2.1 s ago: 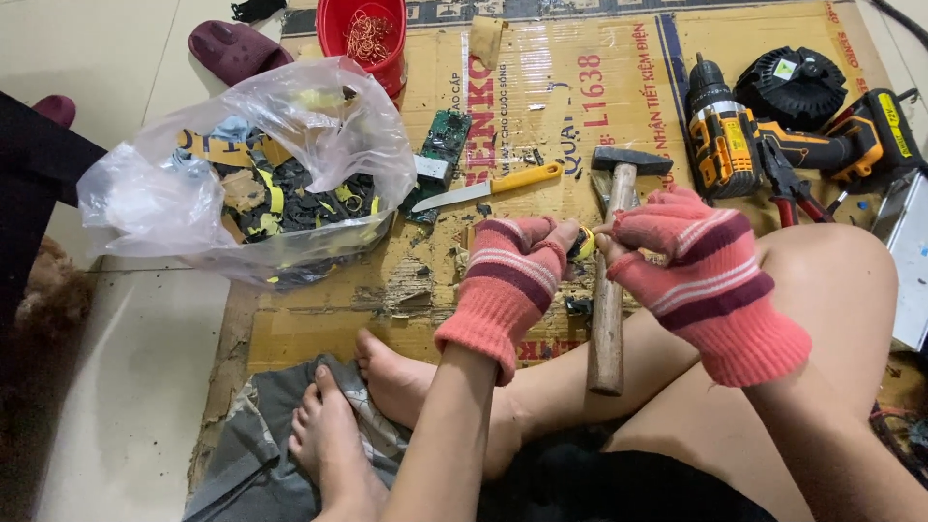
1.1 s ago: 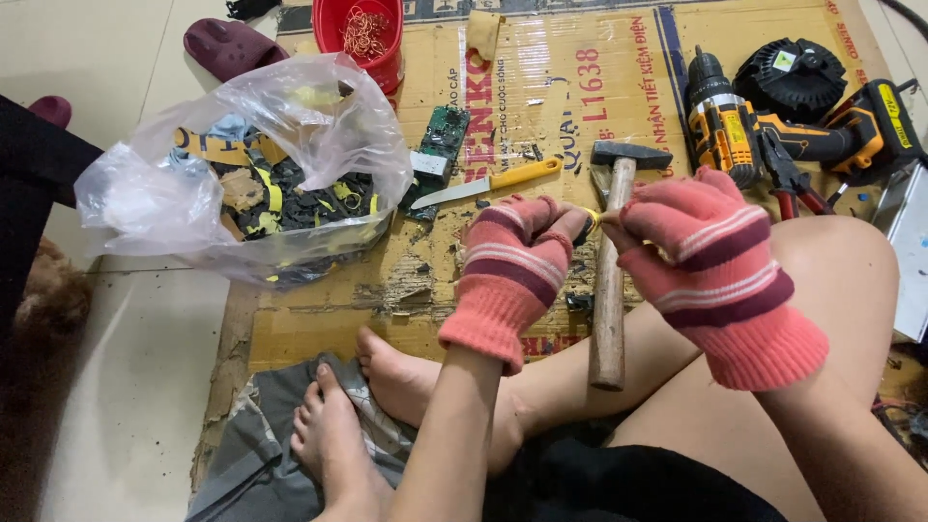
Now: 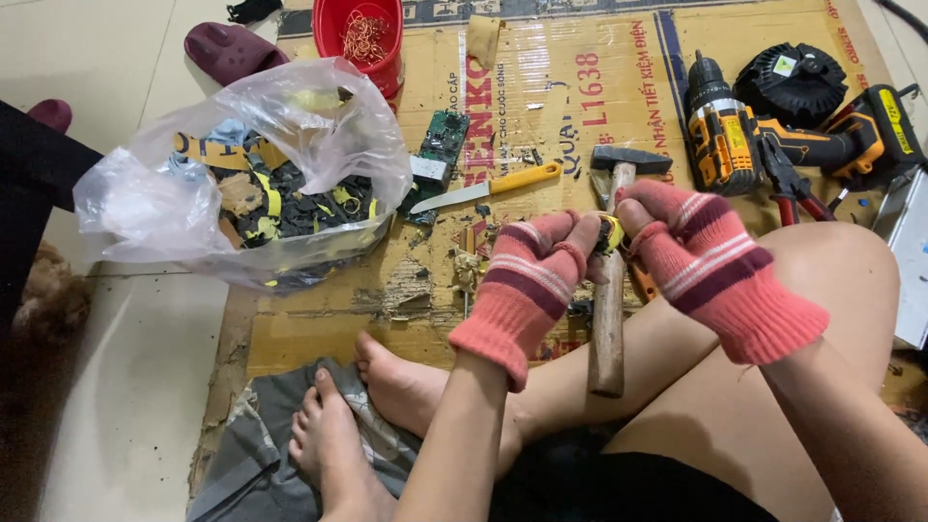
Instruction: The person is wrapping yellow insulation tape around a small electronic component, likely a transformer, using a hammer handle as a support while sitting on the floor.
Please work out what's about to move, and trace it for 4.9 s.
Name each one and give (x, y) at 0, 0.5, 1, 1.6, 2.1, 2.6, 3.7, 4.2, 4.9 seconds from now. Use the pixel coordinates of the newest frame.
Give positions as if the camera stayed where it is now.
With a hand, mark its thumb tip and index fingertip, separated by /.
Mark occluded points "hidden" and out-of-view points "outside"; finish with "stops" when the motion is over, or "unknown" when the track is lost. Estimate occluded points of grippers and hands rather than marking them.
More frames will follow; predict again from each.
small transformer wrapped in yellow tape: (608, 233) (618, 236) (615, 225) (611, 221) (618, 231) (626, 234) (621, 227) (619, 240) (621, 238)
left hand: (604, 216)/(605, 255) (619, 229)/(630, 240) (620, 225)/(627, 238) (618, 228)/(629, 215) (629, 249)/(634, 210) (634, 254)/(636, 217) (623, 232)/(636, 229) (624, 249)/(624, 230) (628, 249)/(625, 235)
right hand: (622, 206)/(604, 224) (639, 214)/(630, 235) (641, 194)/(649, 249) (642, 217)/(637, 198) (646, 232)/(668, 235) (667, 232)/(665, 222) (637, 239)/(642, 234) (655, 254)/(654, 260) (653, 242)/(664, 266)

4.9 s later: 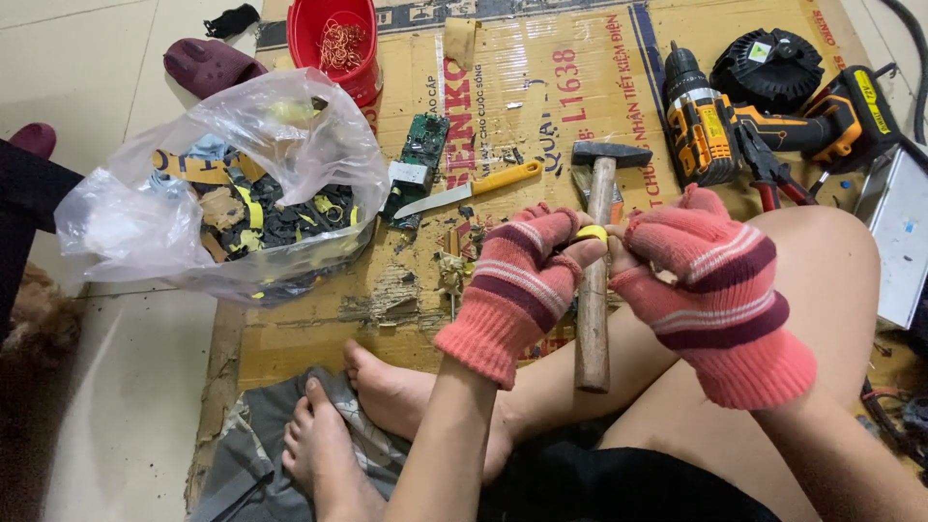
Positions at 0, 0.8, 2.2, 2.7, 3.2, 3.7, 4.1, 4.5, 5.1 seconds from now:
small transformer wrapped in yellow tape: (590, 236) (585, 239) (572, 259) (561, 210) (575, 212) (578, 220) (534, 217) (566, 227) (580, 254)
left hand: (599, 247)/(596, 232) (590, 243)/(592, 244) (581, 270)/(558, 272) (556, 207)/(567, 208) (575, 206)/(588, 210) (581, 220)/(590, 229) (546, 229)/(544, 214) (583, 242)/(567, 218) (592, 274)/(548, 278)
right hand: (619, 239)/(631, 262) (621, 234)/(626, 226) (582, 272)/(607, 266) (592, 226)/(588, 212) (599, 217)/(612, 223) (588, 236)/(603, 260) (603, 217)/(595, 194) (601, 243)/(587, 216) (590, 284)/(606, 253)

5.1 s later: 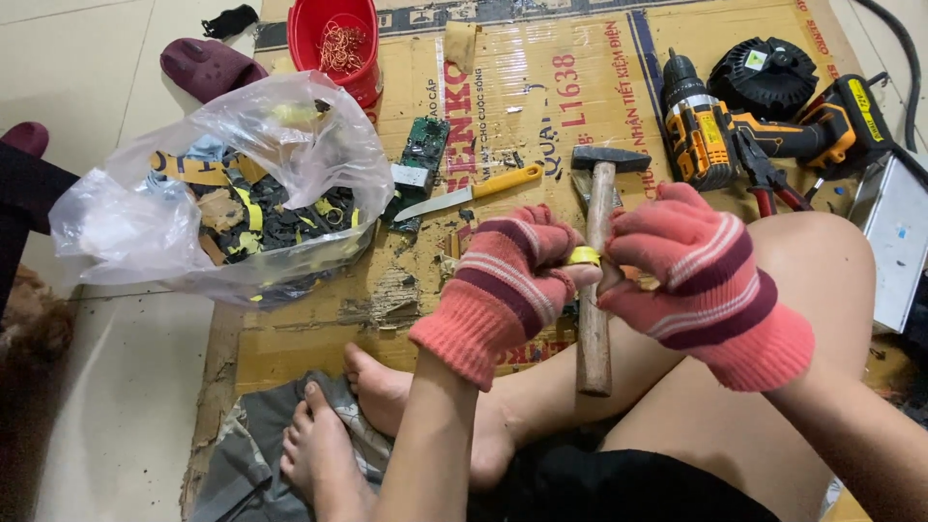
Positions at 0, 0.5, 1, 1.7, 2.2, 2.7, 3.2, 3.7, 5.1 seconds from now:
small transformer wrapped in yellow tape: (583, 258) (558, 259) (556, 272) (564, 289) (567, 257) (583, 233) (584, 212) (591, 222) (587, 226)
left hand: (595, 278)/(552, 281) (578, 266)/(564, 265) (579, 291)/(533, 289) (576, 297)/(561, 290) (576, 282)/(575, 246) (595, 250)/(593, 219) (594, 217)/(603, 192) (624, 223)/(620, 211) (576, 208)/(584, 218)
right hand: (593, 288)/(609, 257) (580, 260)/(587, 268) (578, 290)/(577, 274) (578, 296)/(595, 302) (602, 257)/(586, 235) (611, 246)/(620, 237) (613, 234)/(631, 216) (625, 230)/(635, 231) (605, 214)/(611, 227)

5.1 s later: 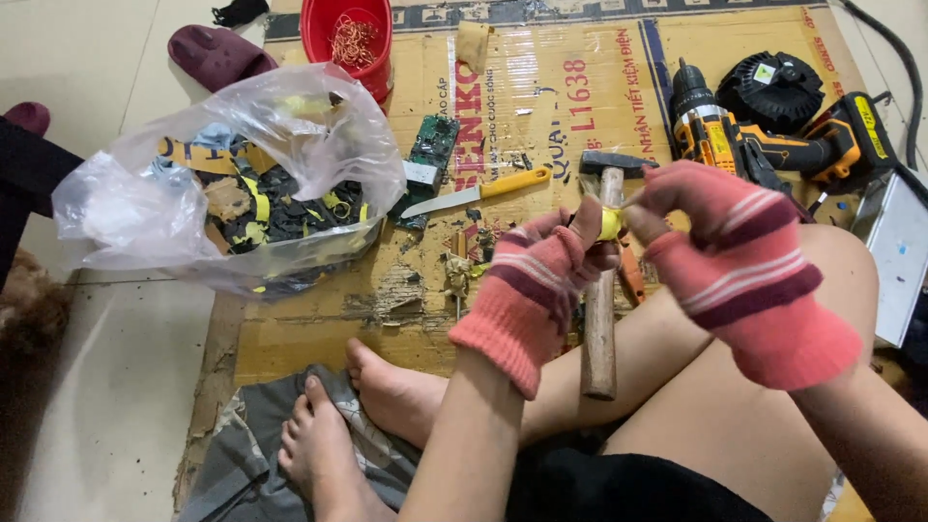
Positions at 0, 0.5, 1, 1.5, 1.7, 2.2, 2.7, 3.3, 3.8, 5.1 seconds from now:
small transformer wrapped in yellow tape: (606, 223) (596, 216) (594, 235) (588, 219) (585, 217) (596, 230) (633, 171) outside outside (701, 132)
left hand: (596, 205)/(601, 216) (610, 217)/(608, 208) (620, 230)/(619, 246) (570, 198)/(585, 208) (564, 193)/(593, 216) (578, 184)/(597, 233) (628, 115)/(609, 191) (818, 18)/outside (892, 51)/outside (717, 171)/(718, 90)
right hand: (626, 211)/(630, 225) (620, 225)/(622, 231) (617, 245)/(637, 247) (632, 225)/(620, 209) (618, 235)/(638, 261) (614, 223)/(620, 218) (641, 184)/(654, 158) outside outside (756, 143)/(768, 191)

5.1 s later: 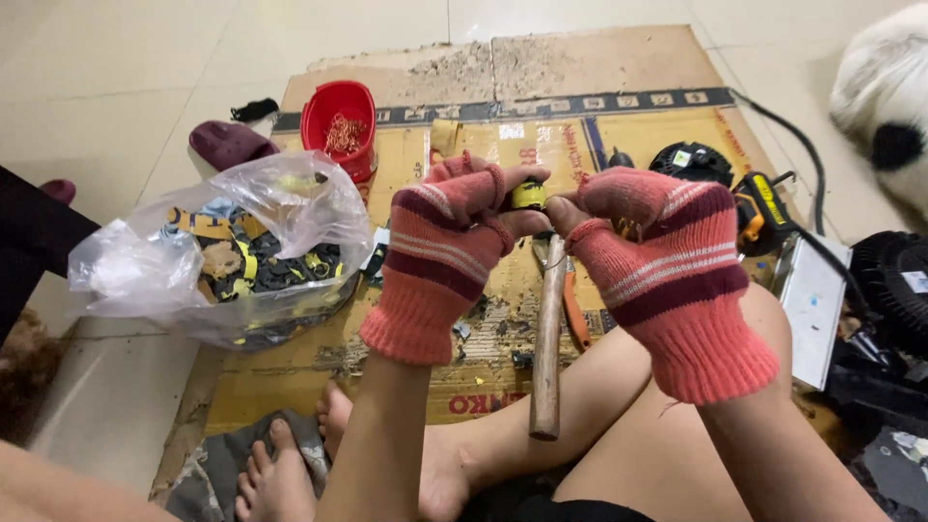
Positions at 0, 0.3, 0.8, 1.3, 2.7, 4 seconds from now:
small transformer wrapped in yellow tape: (528, 197) (500, 201) (466, 223) (466, 226) (527, 252) (557, 245)
left hand: (549, 223)/(540, 171) (518, 223)/(511, 179) (481, 243)/(474, 201) (473, 233)/(476, 204) (543, 275)/(528, 209) (532, 245)/(533, 242)
right hand: (553, 203)/(569, 234) (524, 200)/(533, 223) (483, 226)/(492, 245) (513, 219)/(499, 220) (540, 250)/(523, 249) (576, 232)/(547, 227)

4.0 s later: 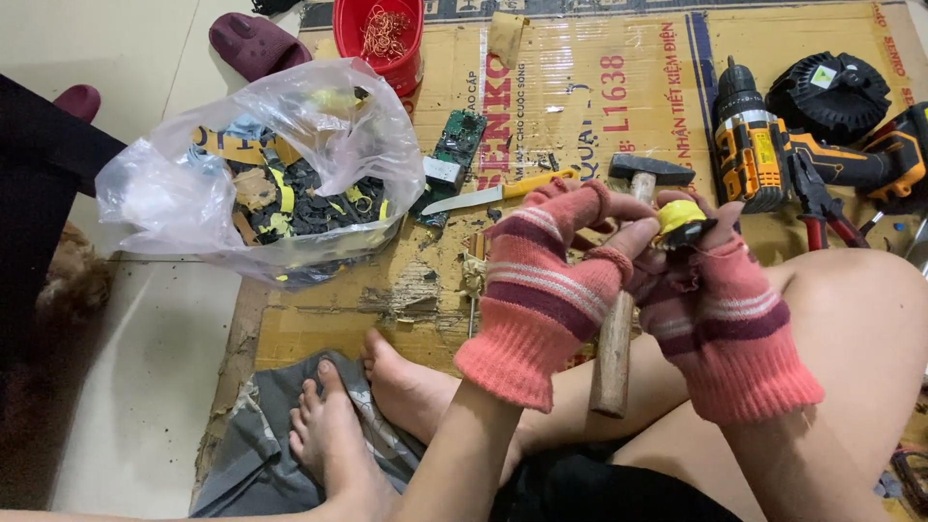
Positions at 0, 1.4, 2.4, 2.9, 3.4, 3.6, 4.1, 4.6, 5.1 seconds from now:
small transformer wrapped in yellow tape: (680, 223) (605, 240) (605, 232) (613, 224) (599, 228) (599, 235) (587, 209) (670, 224) (647, 249)
left hand: (649, 226)/(652, 222) (608, 246)/(590, 212) (601, 247)/(607, 211) (635, 244)/(610, 207) (617, 246)/(600, 213) (622, 252)/(608, 224) (578, 217)/(582, 198) (670, 275)/(646, 205) (643, 269)/(691, 210)
right hand: (709, 204)/(658, 190) (626, 245)/(631, 249) (624, 220)/(622, 233) (649, 219)/(645, 225) (661, 205)/(642, 228) (623, 225)/(630, 226) (650, 213)/(647, 209) (694, 207)/(709, 203) (694, 235)/(708, 252)

